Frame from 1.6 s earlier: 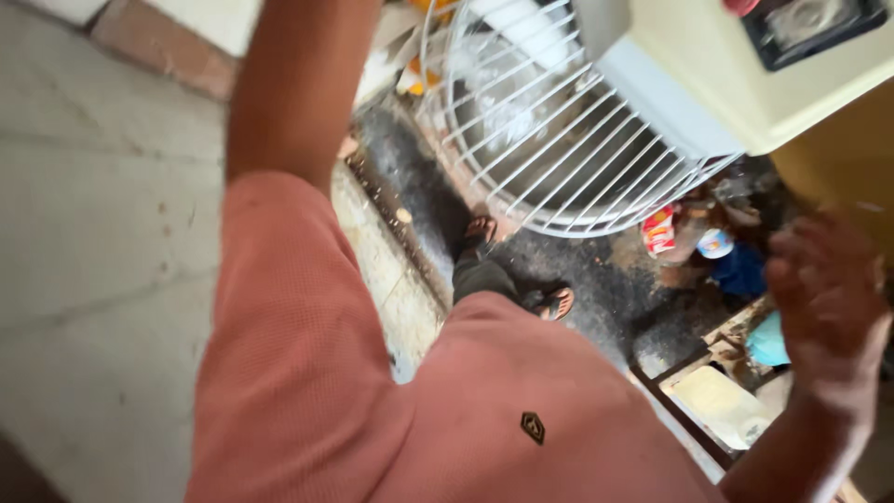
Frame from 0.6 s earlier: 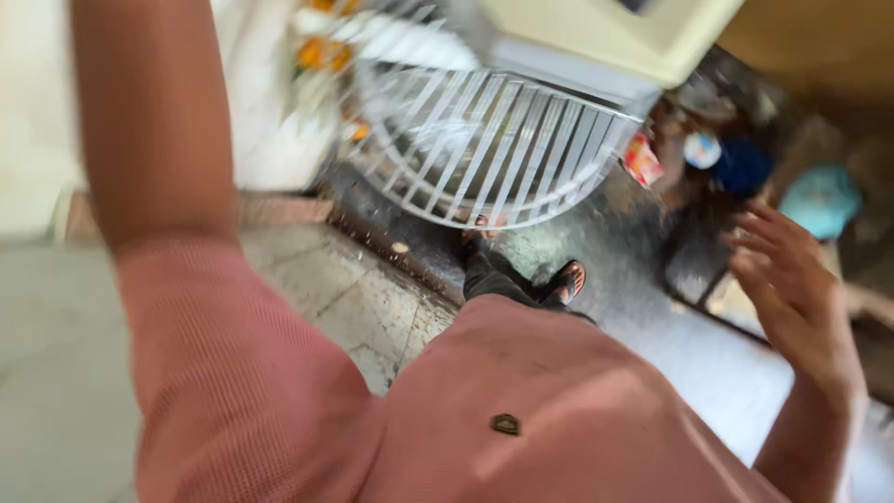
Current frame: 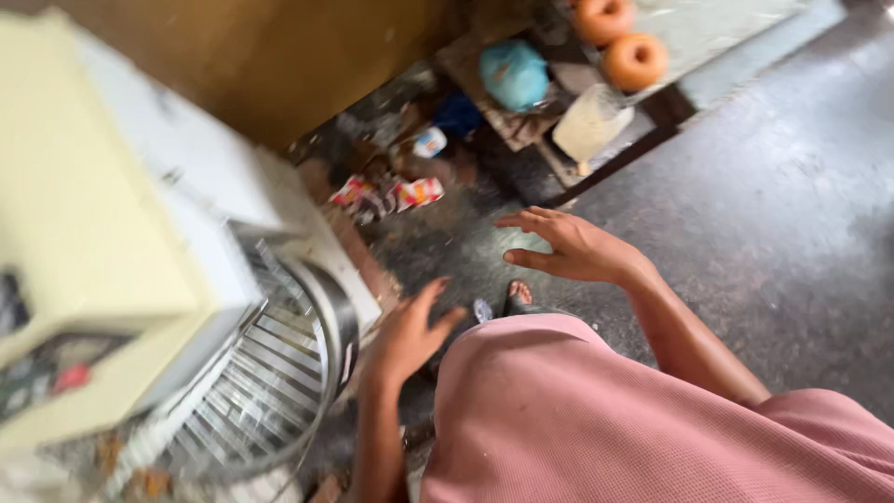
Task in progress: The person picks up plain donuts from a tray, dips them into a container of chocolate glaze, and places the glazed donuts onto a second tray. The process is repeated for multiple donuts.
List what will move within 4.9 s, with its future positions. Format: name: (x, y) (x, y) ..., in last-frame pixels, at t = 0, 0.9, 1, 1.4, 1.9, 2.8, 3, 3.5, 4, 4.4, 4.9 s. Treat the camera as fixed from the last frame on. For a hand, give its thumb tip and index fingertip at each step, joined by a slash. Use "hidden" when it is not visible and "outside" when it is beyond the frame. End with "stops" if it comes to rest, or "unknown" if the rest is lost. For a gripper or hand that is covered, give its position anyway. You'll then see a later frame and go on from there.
ring donut: (636, 61) (636, 61) (636, 61) (634, 58) (633, 54) outside outside outside outside outside outside
left hand: (458, 305)/(439, 273) (689, 38)/(678, 8) (704, 19)/outside (717, 5)/outside (665, 57)/(611, 35) outside outside outside outside outside outside
right hand: (506, 256)/(498, 219) (797, 58)/(794, 41) (835, 34)/(832, 19) outside outside outside outside outside outside outside outside

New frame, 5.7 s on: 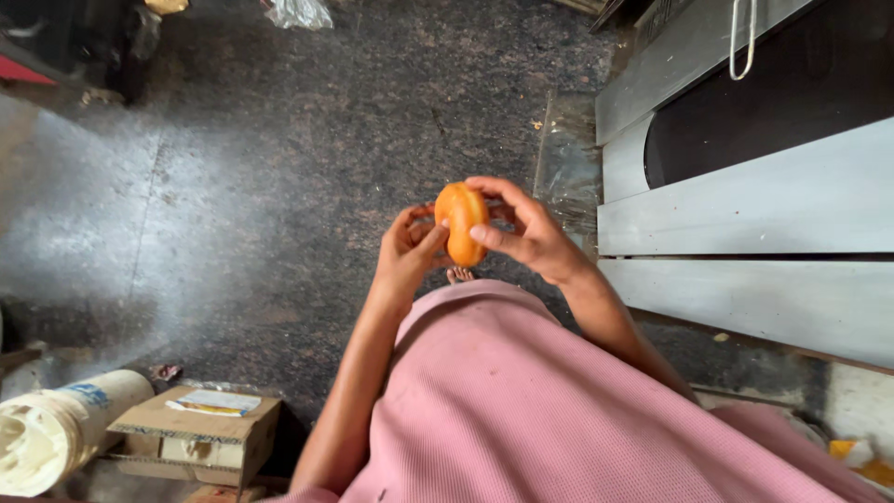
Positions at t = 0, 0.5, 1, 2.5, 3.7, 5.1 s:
ring donut: (461, 222) (458, 219) (467, 215) (449, 226) (532, 195) outside
left hand: (443, 223)/(441, 209) (440, 211)/(434, 197) (444, 204)/(449, 193) (459, 242)/(442, 192) (451, 201)/(466, 194) outside
right hand: (475, 236)/(467, 187) (471, 234)/(479, 193) (485, 238)/(492, 192) (505, 227)/(468, 203) (500, 277)/(510, 264) outside

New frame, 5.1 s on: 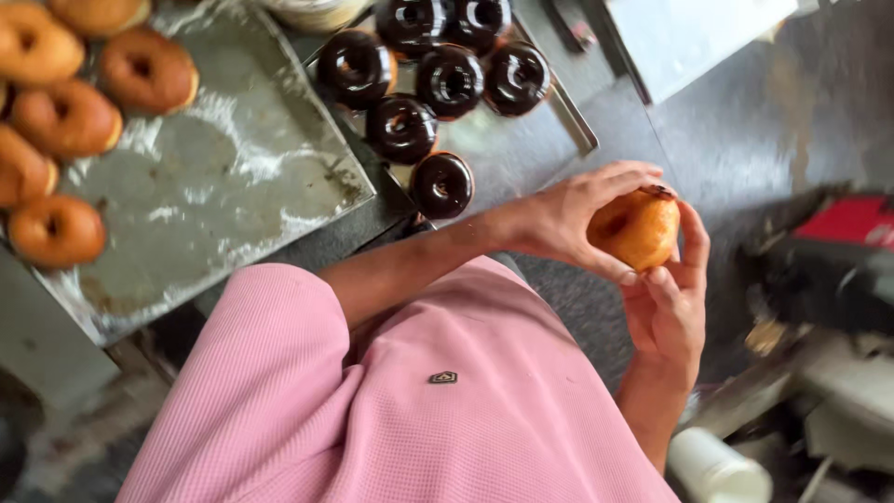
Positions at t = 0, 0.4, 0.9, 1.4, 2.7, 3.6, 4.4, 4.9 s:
ring donut: (636, 229) (529, 124) outside outside outside outside outside outside
left hand: (630, 283)/(663, 181) (550, 185)/(482, 84) (331, 224)/(279, 232) (340, 263)/(305, 271) outside outside outside (406, 14)/outside
right hand: (652, 274)/(680, 212) (561, 139)/(531, 63) outside outside outside outside outside outside

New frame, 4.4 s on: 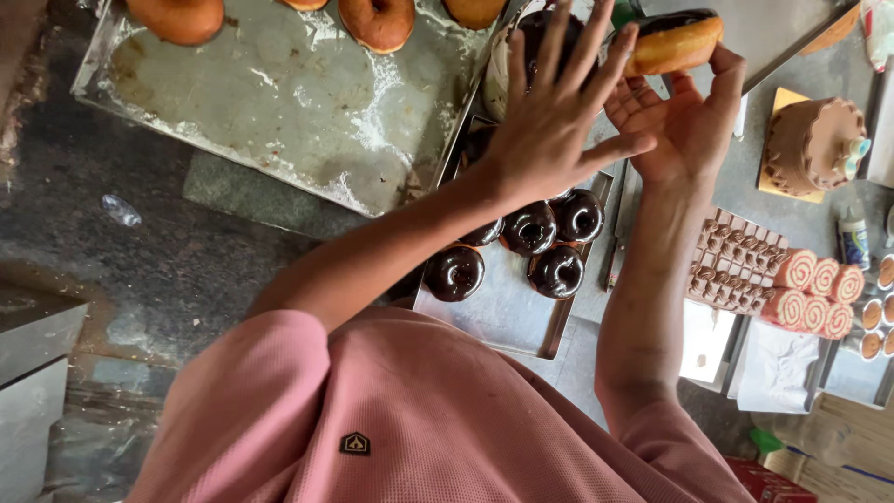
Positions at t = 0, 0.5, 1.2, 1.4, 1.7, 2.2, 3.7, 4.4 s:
ring donut: (668, 43) (680, 85) (535, 314) (514, 289) stops
left hand: (643, 146)/(627, 25) (563, 170)/(564, 67) (420, 207)/(407, 184) (424, 204)/(414, 182) (423, 184)/(413, 160) (415, 193)/(411, 164) (360, 219)/(356, 167) (369, 222)/(371, 189)
right hand: (729, 57)/(663, 44) (744, 108)/(679, 69) (552, 326)/(528, 301) (535, 325)/(516, 311) (531, 323)/(512, 312) (519, 339)/(514, 335) (532, 327)/(539, 323) (479, 369)/(486, 372)

